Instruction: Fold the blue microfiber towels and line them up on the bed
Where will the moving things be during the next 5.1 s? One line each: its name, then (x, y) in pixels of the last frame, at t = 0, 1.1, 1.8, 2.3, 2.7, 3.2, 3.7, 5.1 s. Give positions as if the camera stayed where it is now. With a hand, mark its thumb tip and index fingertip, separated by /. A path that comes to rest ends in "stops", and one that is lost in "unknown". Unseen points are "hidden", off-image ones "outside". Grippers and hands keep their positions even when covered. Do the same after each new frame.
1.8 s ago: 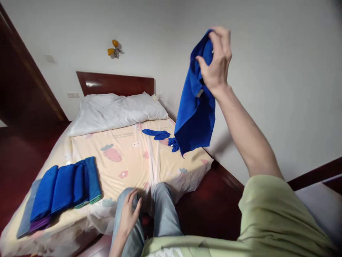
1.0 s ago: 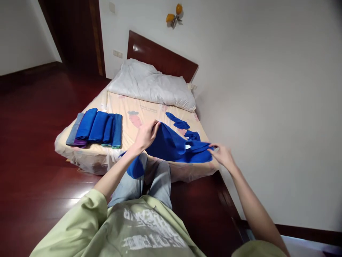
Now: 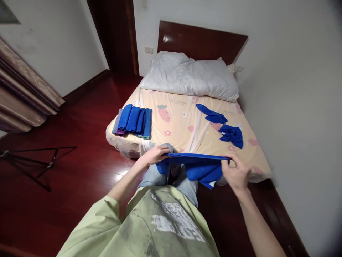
blue microfiber towel: (196, 166) (172, 163) (173, 145) (190, 140) (192, 137) (199, 133) (191, 141) (191, 130)
left hand: (170, 155)/(170, 156) (125, 141)/(125, 140) (134, 115)/(131, 112) (139, 98)/(134, 96) (150, 97)/(146, 95) (150, 100)/(143, 97) (147, 106)/(142, 104) (151, 131)/(152, 132)
right hand: (225, 157)/(219, 157) (198, 186)/(194, 185) (232, 164)/(232, 164) (260, 163)/(257, 162) (269, 153)/(271, 154) (283, 161)/(281, 159) (275, 164)/(273, 163) (230, 152)/(229, 151)

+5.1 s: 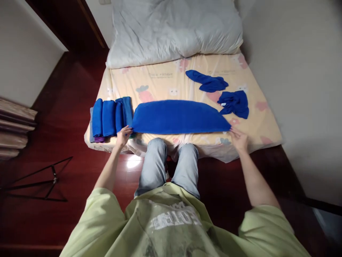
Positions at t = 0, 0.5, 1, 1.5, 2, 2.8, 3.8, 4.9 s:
blue microfiber towel: (179, 118) (181, 125) (180, 123) (176, 125) (175, 124) (177, 125) (179, 119) (179, 118)
left hand: (131, 131)/(133, 132) (138, 140)/(141, 140) (148, 135)/(149, 134) (158, 130)/(158, 122) (159, 130)/(159, 122) (158, 129)/(159, 124) (148, 100)/(143, 101) (150, 125)/(148, 118)
right hand: (230, 133)/(229, 131) (227, 142)/(224, 141) (227, 137)/(224, 132) (222, 109)/(222, 107) (221, 107)/(221, 108) (221, 109)/(220, 108) (220, 103)/(221, 101) (213, 124)/(215, 117)

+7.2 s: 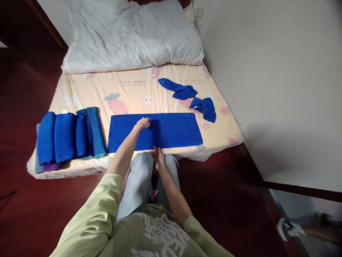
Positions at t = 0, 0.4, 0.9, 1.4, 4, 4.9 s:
blue microfiber towel: (156, 131) (156, 131) (157, 131) (156, 130) (163, 119) (159, 128)
left hand: (150, 123)/(151, 120) (157, 115)/(157, 113) (159, 114)/(157, 115) (158, 110)/(156, 111) (111, 52)/(106, 55) (107, 79)/(109, 71)
right hand: (159, 147)/(155, 147) (159, 147)/(156, 147) (159, 146)/(156, 147) (158, 146)/(155, 147) (253, 103)/(260, 103) (236, 115)/(244, 110)

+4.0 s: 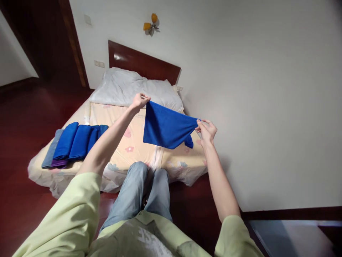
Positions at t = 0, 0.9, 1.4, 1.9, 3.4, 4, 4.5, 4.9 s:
blue microfiber towel: (167, 126) (165, 129) (160, 143) (146, 136) (142, 147) (141, 145) (140, 149) (140, 148)
left hand: (151, 99)/(148, 99) (149, 106)/(150, 104) (146, 123)/(145, 120) (132, 114)/(132, 112) (122, 159)/(121, 159) (157, 157)/(158, 157) (156, 160)/(158, 158) (156, 160)/(158, 158)
right hand: (196, 118)/(201, 121) (195, 124)/(198, 124) (192, 140)/(195, 139) (171, 123)/(174, 123) (157, 160)/(158, 163) (159, 144)/(158, 143) (154, 137)/(155, 137) (152, 135)/(154, 137)

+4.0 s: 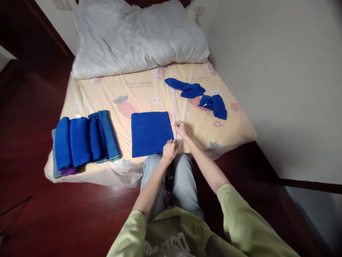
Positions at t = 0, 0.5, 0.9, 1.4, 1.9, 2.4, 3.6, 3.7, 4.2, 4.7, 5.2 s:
blue microfiber towel: (152, 133) (152, 133) (152, 133) (153, 131) (152, 130) (152, 130) (156, 138) stops
left hand: (176, 146)/(176, 145) (175, 147)/(177, 143) (175, 147)/(176, 144) (178, 146)/(180, 145) (185, 150)/(181, 141) (187, 151)/(183, 142) (145, 163)/(143, 157) (140, 161)/(133, 155) (139, 159)/(134, 152) (138, 159)/(135, 152) (133, 157)/(136, 153)
right hand: (175, 125)/(173, 123) (166, 114)/(167, 113) (163, 112)/(166, 113) (168, 109)/(168, 112) (162, 120)/(163, 114) (163, 115)/(163, 110) (181, 156)/(179, 150) (180, 156)/(179, 150) unknown

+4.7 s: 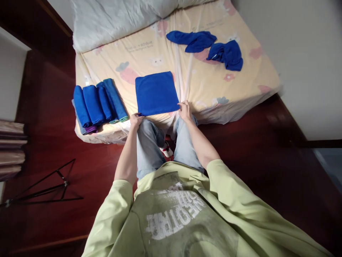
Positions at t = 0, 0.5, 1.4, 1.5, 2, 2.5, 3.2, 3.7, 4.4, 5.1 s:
left hand: (142, 118)/(139, 114) (136, 115)/(139, 112) (137, 109)/(136, 105) (137, 109)/(137, 105) (139, 107)/(140, 105) (140, 110)/(141, 108) (139, 112)/(140, 109) (149, 115)/(149, 108) (146, 117)/(147, 108) (144, 114)/(147, 108)
right hand: (180, 109)/(177, 104) (181, 107)/(178, 105) (185, 100)/(184, 100) (185, 99)/(184, 99) (181, 101)/(181, 100) (181, 105)/(182, 102) (180, 106)/(182, 103) (176, 111)/(173, 104) (178, 112)/(173, 105) (180, 109)/(178, 101)

